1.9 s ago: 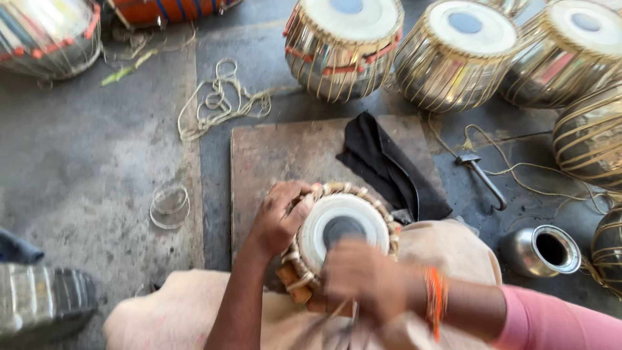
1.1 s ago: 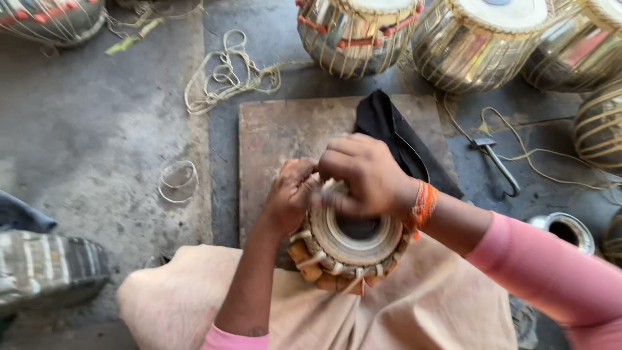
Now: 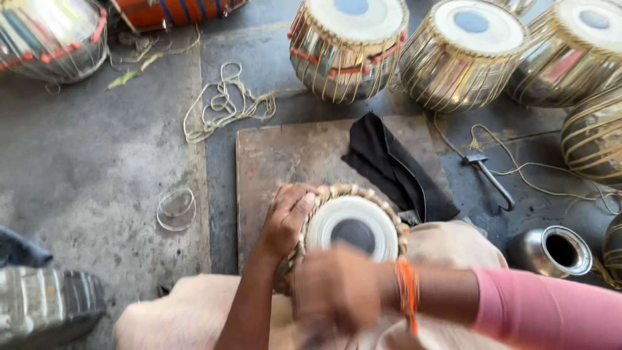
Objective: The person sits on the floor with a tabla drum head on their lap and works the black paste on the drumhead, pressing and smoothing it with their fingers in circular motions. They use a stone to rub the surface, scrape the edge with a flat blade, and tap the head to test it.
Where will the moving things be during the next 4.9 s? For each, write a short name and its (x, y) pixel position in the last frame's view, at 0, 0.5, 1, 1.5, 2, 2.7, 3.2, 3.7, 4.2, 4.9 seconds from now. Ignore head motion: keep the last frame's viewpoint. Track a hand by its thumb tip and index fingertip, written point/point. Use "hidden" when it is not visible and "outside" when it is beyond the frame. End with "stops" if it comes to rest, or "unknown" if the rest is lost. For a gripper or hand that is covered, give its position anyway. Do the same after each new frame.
dark polishing stone: hidden hidden hidden hidden (336, 208) (348, 211) (356, 213) hidden hidden hidden
left hand: (330, 212)/(326, 191) (311, 199)/(318, 187) (309, 195)/(319, 188) (311, 195)/(316, 188) stops
right hand: (318, 290)/(314, 277) (317, 234)/(312, 216) (312, 234)/(305, 227) (314, 278)/(312, 268) (323, 239)/(330, 229) (348, 305)/(348, 281) (342, 250)/(344, 232) (351, 271)/(342, 248) (328, 265)/(328, 247) (317, 290)/(314, 274)

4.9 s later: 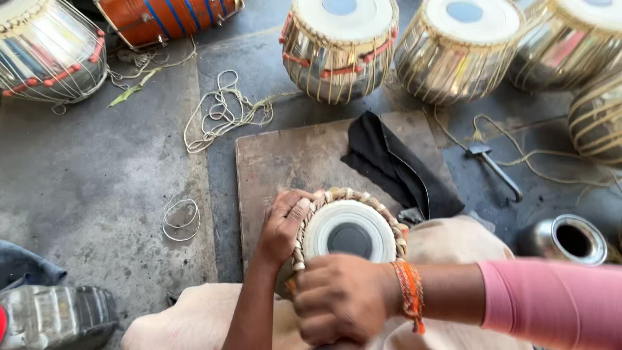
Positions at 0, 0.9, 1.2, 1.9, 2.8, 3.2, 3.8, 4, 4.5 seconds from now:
left hand: (309, 199)/(314, 192) (305, 195)/(311, 191) (298, 191)/(308, 189) (306, 181)/(321, 178) (299, 192)/(311, 187) (297, 191)/(308, 184) (292, 196)/(305, 192) (291, 199)/(304, 193) (292, 202)/(305, 196)
right hand: (320, 295)/(316, 279) (317, 282)/(315, 269) (306, 250)/(305, 238) (325, 244)/(318, 227) (329, 230)/(328, 225) (327, 239)/(328, 234) (322, 244)/(324, 239) (322, 246)/(325, 244) (329, 269)/(328, 259)

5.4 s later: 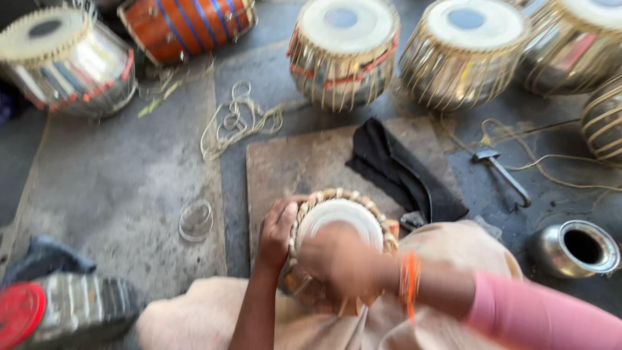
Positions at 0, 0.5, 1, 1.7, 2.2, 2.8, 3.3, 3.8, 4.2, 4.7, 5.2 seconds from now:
small tabla with wooden tuning blocks: (341, 249) (335, 251) (333, 254) (325, 256) (328, 252) (328, 250) (329, 260) (330, 258) (330, 262) (326, 260) (327, 256)
left hand: (292, 205)/(306, 200) (290, 202)/(302, 197) (313, 227)/(302, 209) (345, 231)/(351, 220) (356, 236)/(364, 226) (358, 236)/(364, 228) (342, 217)/(345, 209) (349, 220)/(352, 214) (351, 217)/(353, 212) (347, 222)/(347, 218) (357, 228)/(356, 226)
right hand: (318, 274)/(318, 262) (296, 246)/(307, 231) (311, 212)/(297, 180) (344, 210)/(331, 197) (348, 206)/(334, 194) stops

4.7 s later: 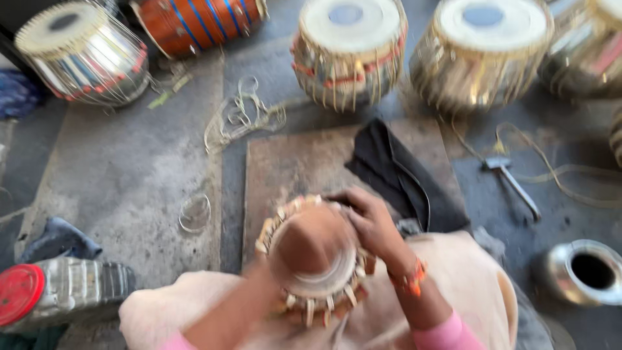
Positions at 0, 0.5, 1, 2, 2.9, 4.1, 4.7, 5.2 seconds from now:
left hand: (334, 227)/(334, 223) (343, 234)/(342, 232) (329, 209)/(327, 208) (341, 226)/(339, 228) (349, 220)/(346, 220) (355, 224)/(351, 219) (354, 222)/(349, 214) (360, 225)/(355, 214)
right hand: (339, 208)/(331, 200) (338, 207)/(328, 198) (410, 333)/(387, 290) outside/(439, 265) (344, 313)/(366, 229) (343, 306)/(361, 231) (346, 303)/(365, 228) (350, 297)/(367, 229)

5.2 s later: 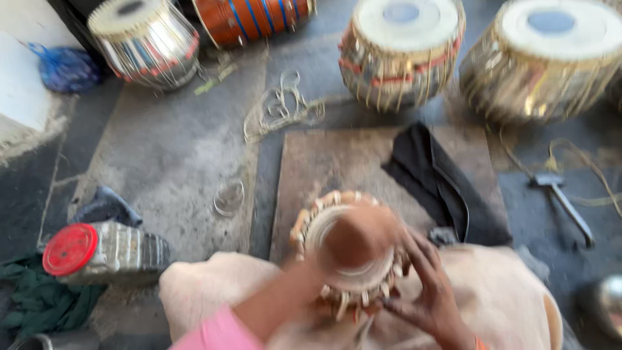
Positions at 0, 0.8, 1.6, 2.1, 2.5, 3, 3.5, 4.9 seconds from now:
small tabla with wooden tuning blocks: (349, 255) (347, 257) (349, 260) (346, 253) (348, 258) (343, 252) (347, 257) (374, 259)
left hand: (395, 227)/(392, 216) (400, 237)/(397, 223) (393, 215)/(388, 198) (400, 240)/(398, 220) (389, 222)/(384, 202) (401, 249)/(399, 226) (400, 230)/(396, 205) (356, 200)/(371, 203)
right hand: (376, 299)/(401, 233) (375, 302)/(397, 236) (375, 297)/(402, 230) (373, 299)/(401, 227) (371, 298)/(399, 225) (373, 298)/(401, 227) (373, 299)/(400, 228) (340, 270)/(351, 259)

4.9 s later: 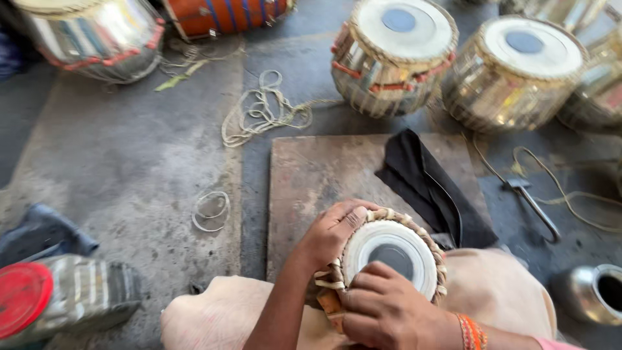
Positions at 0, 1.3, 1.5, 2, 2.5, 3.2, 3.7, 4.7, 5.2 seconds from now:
small tabla with wooden tuning blocks: (385, 270) (375, 263) (376, 262) (377, 267) (377, 263) (374, 265) (379, 266) (378, 272) (380, 266)
dark polishing stone: hidden hidden hidden hidden (388, 218) hidden hidden (388, 238) hidden
left hand: (363, 211)/(375, 212) (344, 200)/(346, 198) (352, 214)/(347, 199) (356, 218)/(361, 202) (340, 211)/(332, 210) (354, 217)/(361, 198) (358, 217)/(363, 200) (353, 220)/(359, 205) (356, 217)/(364, 206)
right hand: (357, 287)/(370, 274) (364, 242)/(377, 230) (360, 304)/(368, 286) (386, 306)/(377, 290) (371, 260)/(388, 246) (369, 281)/(379, 265) (375, 254)/(388, 242) (375, 255)/(385, 244) (376, 280)/(387, 267)

